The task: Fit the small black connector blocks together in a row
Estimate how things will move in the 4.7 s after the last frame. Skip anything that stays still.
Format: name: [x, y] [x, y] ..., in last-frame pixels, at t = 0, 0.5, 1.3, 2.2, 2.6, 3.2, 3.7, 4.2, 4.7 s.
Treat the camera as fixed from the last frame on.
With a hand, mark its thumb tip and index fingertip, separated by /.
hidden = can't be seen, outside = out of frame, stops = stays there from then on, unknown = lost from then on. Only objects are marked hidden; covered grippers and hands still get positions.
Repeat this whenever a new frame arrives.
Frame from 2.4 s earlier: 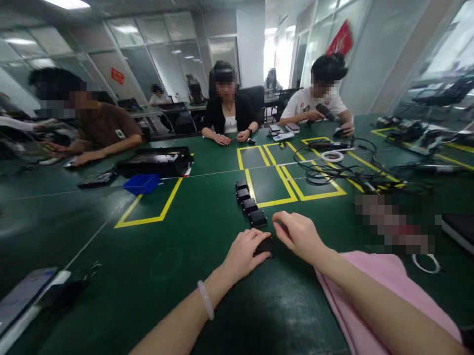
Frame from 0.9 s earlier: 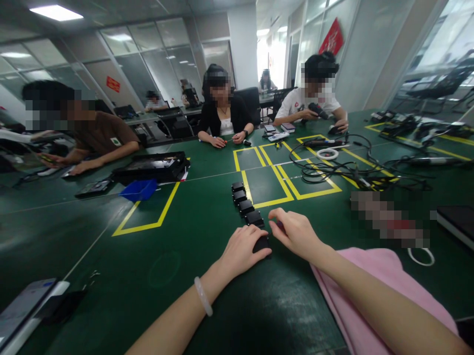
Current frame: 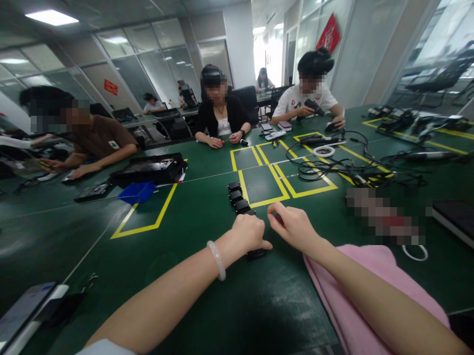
small black connector block: [256, 251] [255, 242] [256, 238] [253, 241] [253, 241] [253, 241] [253, 241] [256, 241] [257, 242]
small screwdriver: [277, 217] [278, 220] [277, 224] [252, 233] [246, 236] [250, 227] [272, 215] [279, 217] [276, 225]
left hand: [273, 248]/[260, 234] [255, 253]/[258, 234] [250, 245]/[251, 237] [246, 245]/[247, 247] [143, 251]/[140, 254] [103, 263]/[102, 268] [239, 241]/[238, 230] [259, 248]/[260, 233] [261, 250]/[262, 235]
right hand: [271, 216]/[270, 216] [270, 219]/[269, 219] [264, 226]/[270, 229] [254, 241]/[247, 237] [254, 242]/[246, 237] [258, 231]/[250, 227] [265, 219]/[264, 217] [269, 217]/[270, 220] [266, 226]/[269, 229]

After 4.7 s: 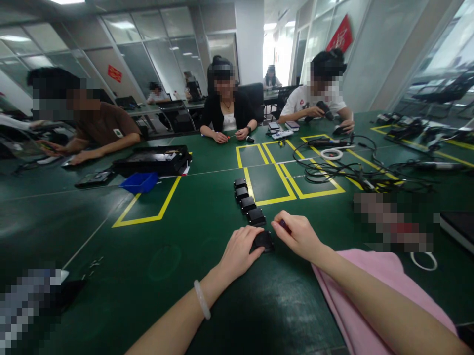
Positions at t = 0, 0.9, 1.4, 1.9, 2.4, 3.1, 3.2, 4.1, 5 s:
small screwdriver: [284, 225] [271, 232] stops

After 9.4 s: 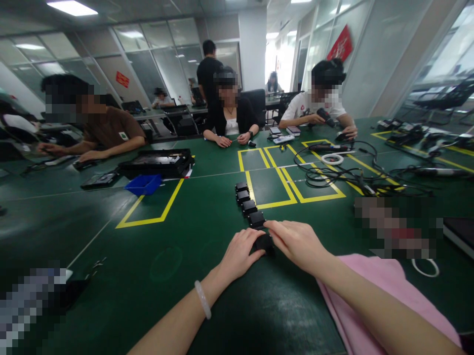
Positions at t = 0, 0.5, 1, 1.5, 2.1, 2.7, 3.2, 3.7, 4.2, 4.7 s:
right hand: [272, 233]/[265, 229] [274, 231]/[267, 227] [271, 232]/[275, 234] [276, 233]/[271, 231] [274, 233]/[266, 230] [273, 231]/[269, 230] [271, 231]/[272, 234] stops

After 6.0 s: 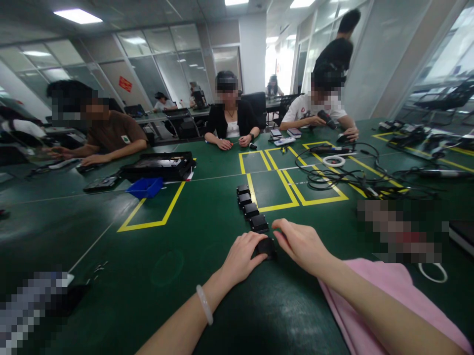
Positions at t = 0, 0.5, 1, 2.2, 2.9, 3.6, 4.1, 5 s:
right hand: [277, 233]/[273, 231] [276, 233]/[274, 235] [277, 233]/[273, 231] [278, 231]/[274, 231] [274, 235]/[280, 240] [275, 235]/[273, 236] stops

